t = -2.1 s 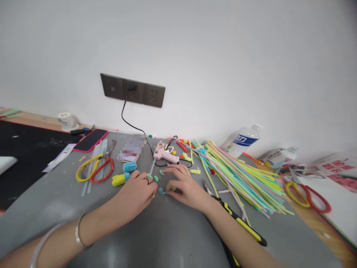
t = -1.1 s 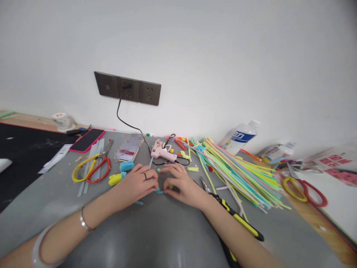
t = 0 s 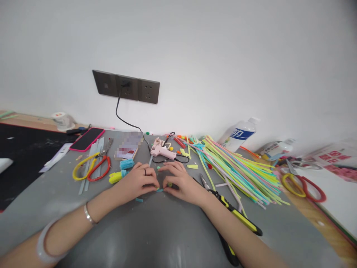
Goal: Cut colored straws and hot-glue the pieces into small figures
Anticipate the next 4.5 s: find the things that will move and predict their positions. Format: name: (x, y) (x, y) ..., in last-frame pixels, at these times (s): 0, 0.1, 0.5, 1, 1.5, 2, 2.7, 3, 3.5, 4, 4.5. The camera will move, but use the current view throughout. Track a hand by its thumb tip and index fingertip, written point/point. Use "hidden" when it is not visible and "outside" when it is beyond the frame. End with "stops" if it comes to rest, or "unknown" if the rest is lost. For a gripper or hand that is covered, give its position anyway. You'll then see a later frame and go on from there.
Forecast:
black and yellow snips: (215, 195) (215, 195) (215, 195) (215, 195) (213, 203) (219, 214) (191, 202) (190, 204) stops
left hand: (157, 187)/(158, 189) (157, 186)/(158, 189) (156, 185)/(158, 188) (156, 184)/(158, 182) (155, 192)/(158, 183) stops
right hand: (164, 188)/(165, 190) (164, 188)/(165, 190) (164, 188)/(165, 190) (171, 178)/(174, 176) (215, 219)/(225, 209) (225, 234)/(225, 220) (196, 211)/(196, 187) (191, 214)/(194, 200) (190, 208)/(194, 191) (186, 207)/(191, 186) (191, 213)/(196, 187)

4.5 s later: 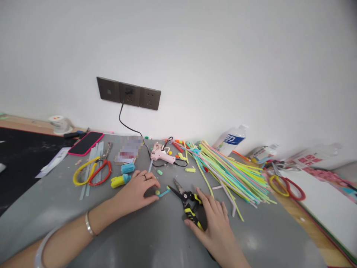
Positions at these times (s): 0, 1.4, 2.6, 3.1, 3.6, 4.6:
small green pipe cleaner piece: hidden (153, 178) (146, 167) (145, 167) (147, 168) (143, 165)
left hand: (157, 197)/(158, 191) (140, 189)/(136, 187) (144, 168)/(149, 166) (148, 167)/(148, 166) (150, 169)/(148, 164) (146, 165)/(142, 167)
right hand: (191, 215)/(195, 190) (221, 194)/(209, 198) (222, 194)/(209, 197) (188, 172)/(183, 170) (152, 171)/(149, 171) (191, 140)/(189, 143)

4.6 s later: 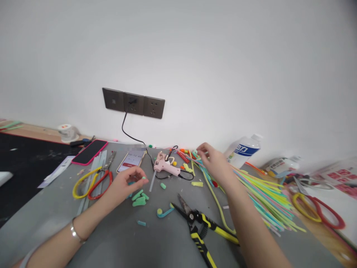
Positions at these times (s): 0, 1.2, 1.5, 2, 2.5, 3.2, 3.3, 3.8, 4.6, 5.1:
pink hot glue gun: (164, 165) (187, 148) (171, 160) (166, 167) (178, 158) (194, 147) (191, 150) (168, 161) stops
small green pipe cleaner piece: (144, 178) (145, 176) (148, 183) (150, 185) (149, 182) (146, 176) (146, 175) (151, 184) stops
left hand: (147, 179)/(144, 180) (146, 175)/(146, 175) (149, 182)/(150, 183) (150, 183)/(149, 185) (151, 181)/(150, 183) (147, 176)/(146, 176) (146, 175)/(145, 175) (153, 185)/(149, 184) stops
right hand: (198, 151)/(195, 153) (173, 161)/(180, 162) (156, 179)/(154, 173) (152, 181)/(151, 179) (162, 168)/(164, 170) (190, 151)/(195, 165) (187, 156)/(191, 168) (154, 182)/(162, 175) (151, 185)/(159, 171) (151, 183)/(160, 174)

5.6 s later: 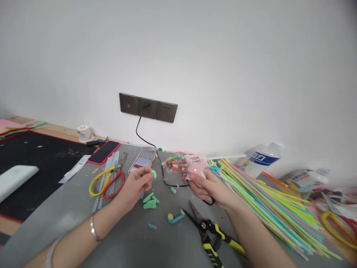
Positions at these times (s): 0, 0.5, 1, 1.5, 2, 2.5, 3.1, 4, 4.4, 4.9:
pink hot glue gun: (195, 165) (190, 169) (190, 170) (190, 171) (191, 171) (194, 161) (182, 170) (178, 168) stops
small green pipe cleaner piece: (153, 173) (156, 176) (155, 175) (154, 173) (153, 172) (150, 168) (149, 167) (151, 168) stops
left hand: (155, 173)/(152, 174) (157, 175)/(154, 176) (157, 175)/(154, 175) (155, 173)/(152, 174) (154, 172)/(151, 174) (152, 168)/(148, 170) (151, 167)/(147, 168) (152, 168)/(149, 169) stops
right hand: (189, 173)/(192, 182) (184, 180)/(193, 188) (184, 182)/(195, 188) (184, 182)/(195, 191) (184, 182)/(196, 191) (191, 170)/(190, 164) (188, 180)/(183, 168) (159, 204)/(158, 197) (155, 205)/(152, 204) (162, 197)/(155, 195)

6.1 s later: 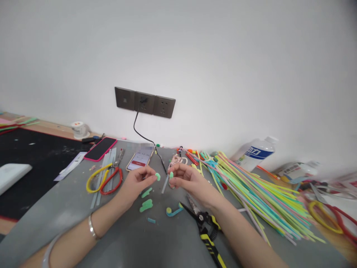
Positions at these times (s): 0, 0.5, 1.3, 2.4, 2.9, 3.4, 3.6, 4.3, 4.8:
right hand: (169, 180)/(170, 174) (169, 180)/(174, 179) (169, 176)/(173, 176) (167, 181)/(170, 178) (168, 179)/(169, 177) (174, 177)/(176, 177) (175, 175)/(173, 168) (175, 178)/(171, 169) (168, 178)/(170, 174)

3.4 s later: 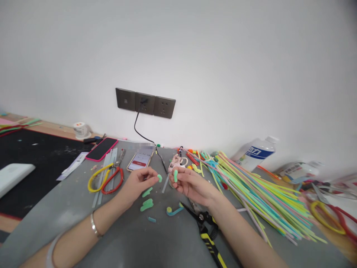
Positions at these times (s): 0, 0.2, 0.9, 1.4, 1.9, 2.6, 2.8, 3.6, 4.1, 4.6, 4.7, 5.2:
small green pipe cleaner piece: (176, 176) (176, 175) (175, 173) (170, 174) (166, 176) (164, 176) (163, 177) (163, 178) stops
right hand: (174, 177)/(176, 177) (175, 174)/(173, 168) (175, 177)/(172, 168) (168, 177)/(170, 174) (164, 180)/(168, 177) (163, 181)/(165, 178) (163, 181)/(165, 179) (161, 181)/(165, 180) stops

